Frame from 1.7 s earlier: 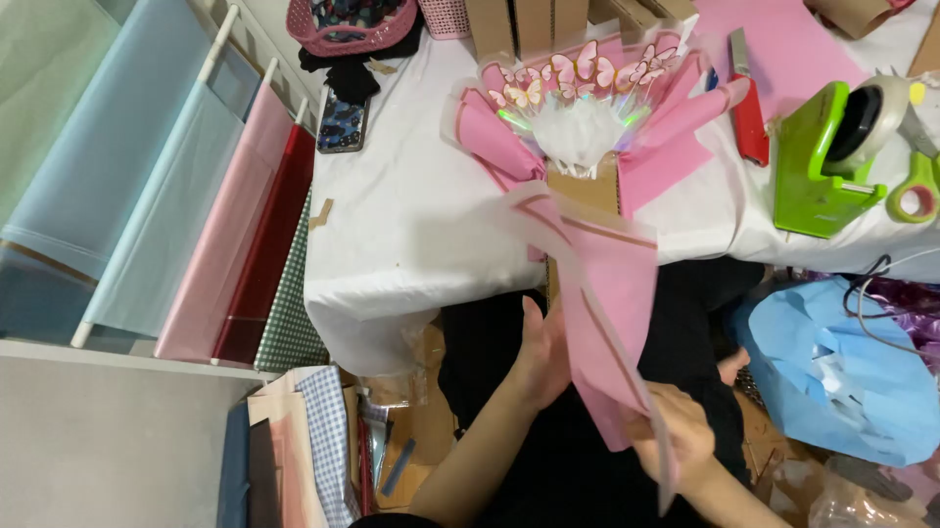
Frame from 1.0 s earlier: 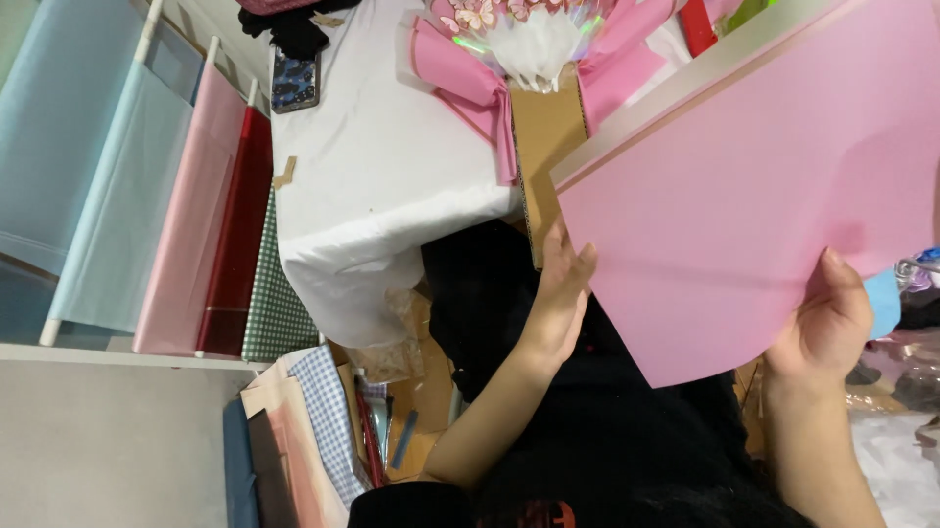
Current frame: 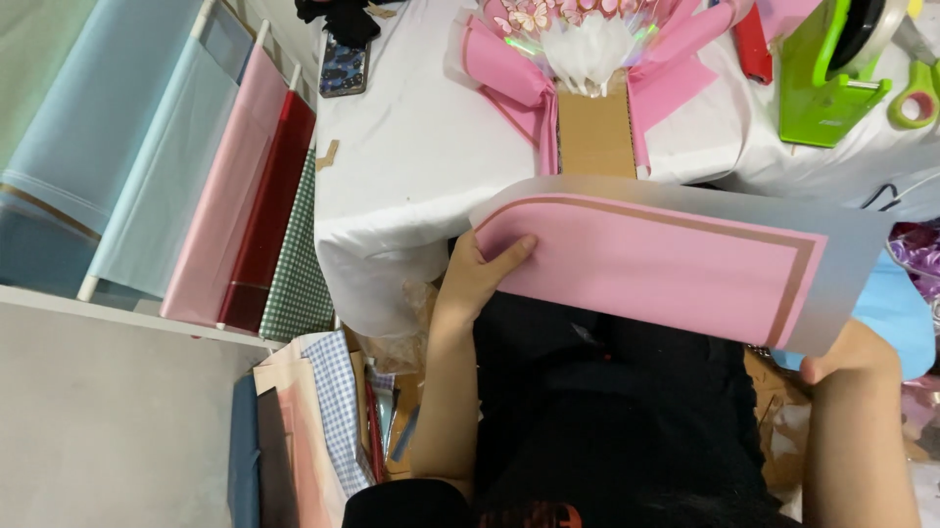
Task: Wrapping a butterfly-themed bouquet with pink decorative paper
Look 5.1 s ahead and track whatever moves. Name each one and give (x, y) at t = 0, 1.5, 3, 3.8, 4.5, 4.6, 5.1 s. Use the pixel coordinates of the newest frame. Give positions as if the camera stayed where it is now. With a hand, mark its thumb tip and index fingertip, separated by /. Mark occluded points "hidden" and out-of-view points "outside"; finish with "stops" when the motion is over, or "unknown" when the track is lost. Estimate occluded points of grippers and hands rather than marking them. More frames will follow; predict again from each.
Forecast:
pink wrapping sheet with gold trim: (668, 268) (617, 278) (624, 302) (623, 282) (624, 288) (624, 289) (620, 280)
left hand: (540, 246)/(534, 222) (587, 266)/(596, 242) (605, 298)/(622, 258) (626, 287)/(626, 248) (620, 276)/(622, 261) (617, 274)/(621, 264) (633, 284)/(622, 265)
right hand: (784, 348)/(756, 296) (642, 344)/(628, 306) (657, 308)/(630, 300) (636, 297)/(625, 295) (633, 297)/(625, 296) (633, 298)/(624, 297) (618, 309)/(612, 293)

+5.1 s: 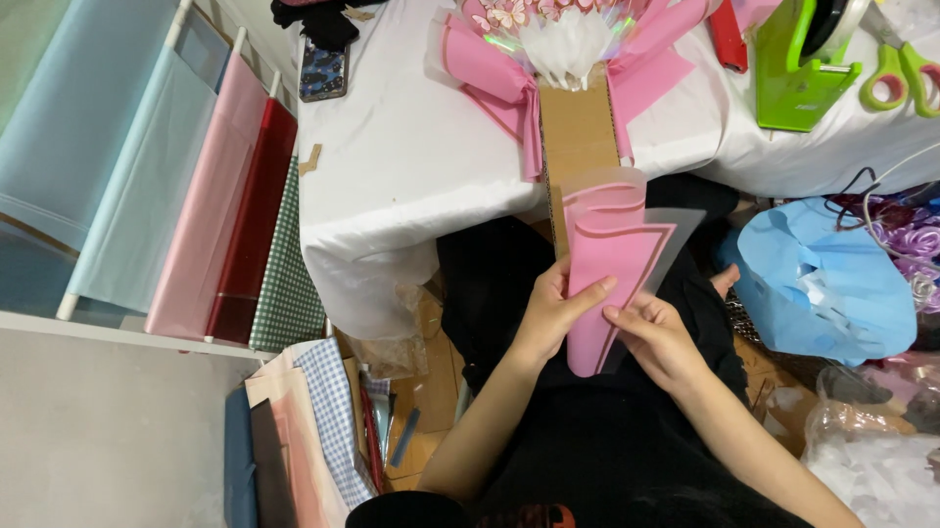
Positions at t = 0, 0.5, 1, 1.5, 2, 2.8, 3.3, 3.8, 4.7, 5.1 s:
pink wrapping sheet with gold trim: (605, 276) (600, 272) (566, 237) (641, 233) (731, 178) (769, 117) (702, 245) (710, 251) (702, 251) (729, 268)
butterfly bouquet with cardboard base: (568, 53) (568, 53) (568, 53) (568, 53) (568, 53) (570, 88) (586, 222) (587, 225) (595, 244) (587, 228)
left hand: (617, 279)/(606, 261) (600, 264)/(594, 260) (565, 231)/(560, 231) (646, 238)/(639, 231) (661, 197)/(676, 177) (583, 187)/(533, 143) (580, 267)/(537, 225) (636, 265)/(624, 255) (584, 272)/(525, 245) (576, 240)/(531, 212)
right hand: (605, 305)/(598, 289) (599, 309)/(586, 296) (608, 345)/(608, 334) (638, 283)/(647, 246) (681, 251)/(685, 228) (714, 142)/(705, 144) (641, 241)/(643, 229) (650, 268)/(643, 237) (649, 254)/(648, 248) (657, 227)/(655, 216)

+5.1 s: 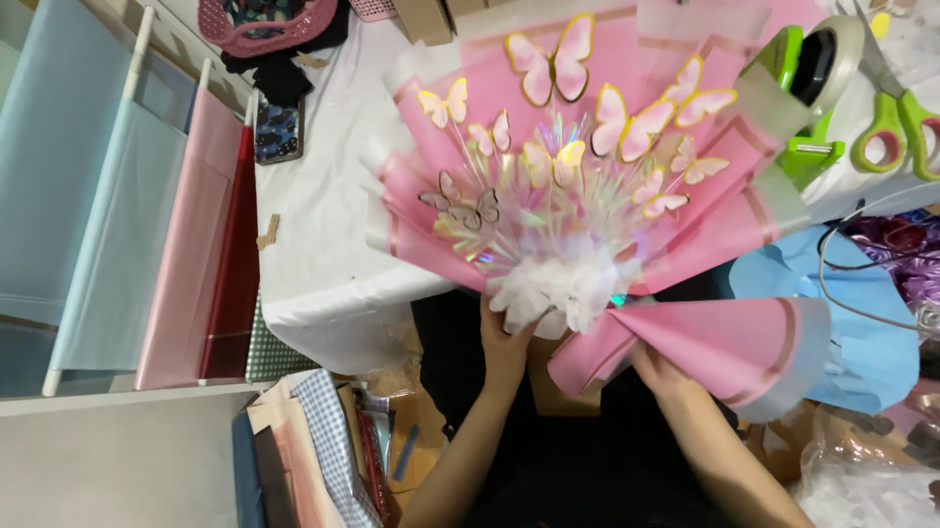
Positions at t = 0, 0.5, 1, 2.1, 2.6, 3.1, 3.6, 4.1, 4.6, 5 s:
pink wrapping sheet with gold trim: (702, 340) (627, 215) (621, 231) (664, 243) (693, 262) (706, 259) (700, 257) (702, 254) (704, 283) (698, 251)
butterfly bouquet with cardboard base: (558, 286) (504, 175) (495, 162) stops
left hand: (542, 312)/(497, 277) (488, 208)/(435, 195) (540, 246)/(512, 203) (590, 271)/(594, 262) (594, 278)/(605, 272) (604, 267)/(613, 260) (599, 265)/(608, 256) (595, 264)/(604, 258) (597, 262)/(610, 253) (601, 275)/(590, 253)
right hand: (628, 292)/(627, 277) (595, 239)/(591, 241) (604, 256)/(603, 251) (615, 311)/(629, 268) (604, 293)/(628, 267) (618, 296)/(639, 269) (609, 291)/(625, 262) (632, 309)/(635, 292) (621, 305)/(631, 282) (614, 305)/(629, 277)

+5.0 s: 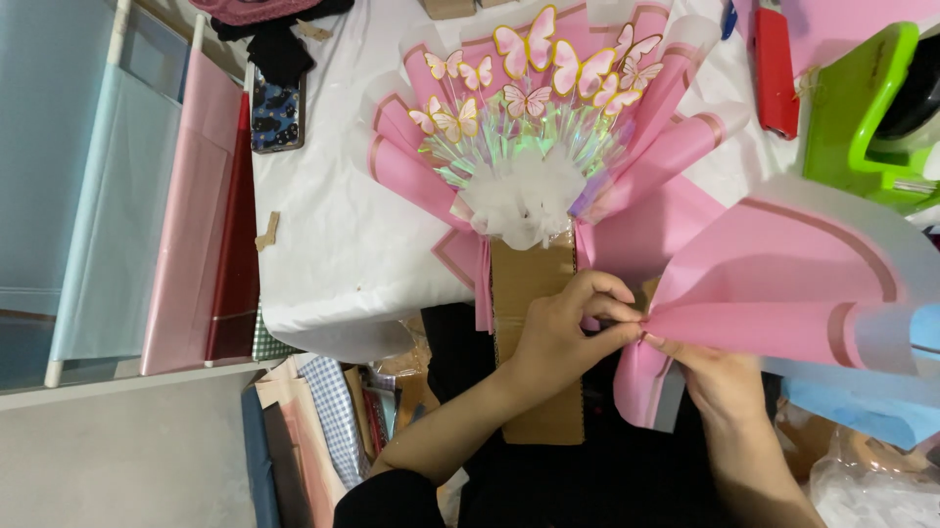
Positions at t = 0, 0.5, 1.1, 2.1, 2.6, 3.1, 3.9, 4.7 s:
pink wrapping sheet with gold trim: (756, 301) (766, 291) (673, 268) (695, 277) (670, 282) (695, 348) (392, 138) outside
pink wrapping sheet with gold trim: (643, 229) (643, 229) (643, 229) (643, 229) (643, 229) (643, 229) (643, 229) (689, 239)
left hand: (640, 324)/(630, 298) (633, 320)/(621, 287) (609, 304)/(602, 304) (624, 312)/(626, 295) (604, 314)/(618, 316) (629, 342)/(658, 332) (367, 220)/(349, 183) outside
right hand: (646, 340)/(666, 310) (647, 318)/(673, 289) (706, 319)/(694, 307) (782, 405)/(767, 355) (676, 388)/(672, 328) (797, 345)/(725, 305) (693, 235)/(745, 212) (702, 274)/(705, 274)

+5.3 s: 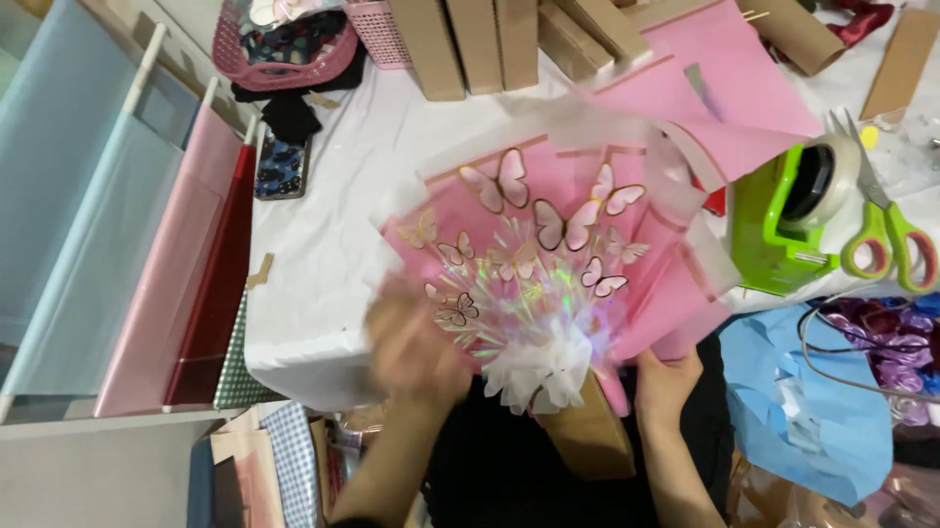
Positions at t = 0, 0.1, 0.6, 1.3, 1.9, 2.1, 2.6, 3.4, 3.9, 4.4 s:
butterfly bouquet with cardboard base: (540, 352) (519, 366) (522, 343) (484, 207) (477, 219) stops
pink wrapping sheet with gold trim: (668, 315) (663, 328) (675, 368) (633, 438) (511, 341) (497, 378) (552, 517) (705, 312) (651, 321) (633, 329)
left hand: (506, 304)/(470, 257) (464, 490)/(436, 454) (546, 428)/(529, 396) (471, 326)/(403, 272) (487, 307)/(478, 271) (480, 318)/(485, 284) (561, 381)/(563, 340) (629, 350)/(633, 352) (600, 338)/(642, 344) (608, 357)/(652, 347)
right hand: (632, 333)/(659, 318) (636, 334)/(654, 327) (731, 332)/(758, 330) (739, 349)/(752, 340) (611, 394)/(610, 336) (677, 328)/(688, 306) (782, 386)/(792, 378) (764, 411)/(765, 390) (648, 392)/(642, 400) (611, 407)/(612, 396)

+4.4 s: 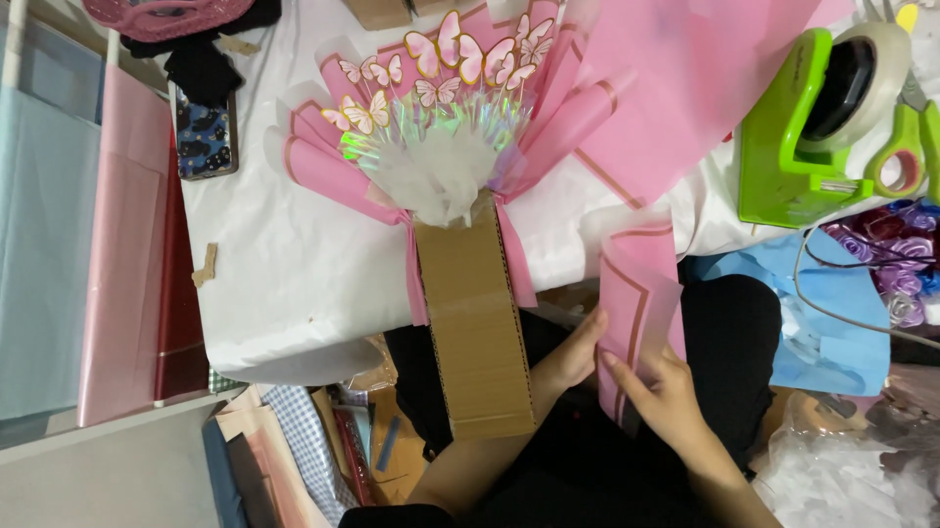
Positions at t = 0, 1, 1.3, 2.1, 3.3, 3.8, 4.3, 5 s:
pink wrapping sheet with gold trim: (639, 315) (629, 325) (642, 323) (642, 315) (629, 309) stops
left hand: (605, 312)/(652, 294) (618, 330)/(606, 284) (619, 318)/(608, 285) (613, 334)/(622, 299) (623, 318)/(621, 295) (613, 305)/(618, 298) (609, 307)/(614, 300) (598, 310)/(600, 313)
right hand: (611, 362)/(611, 349) (644, 352)/(637, 322) (640, 352)/(634, 327) (657, 335)/(640, 323) (635, 323)/(622, 323) (626, 321)/(618, 322) (618, 325)/(618, 321) (615, 333)/(609, 326)

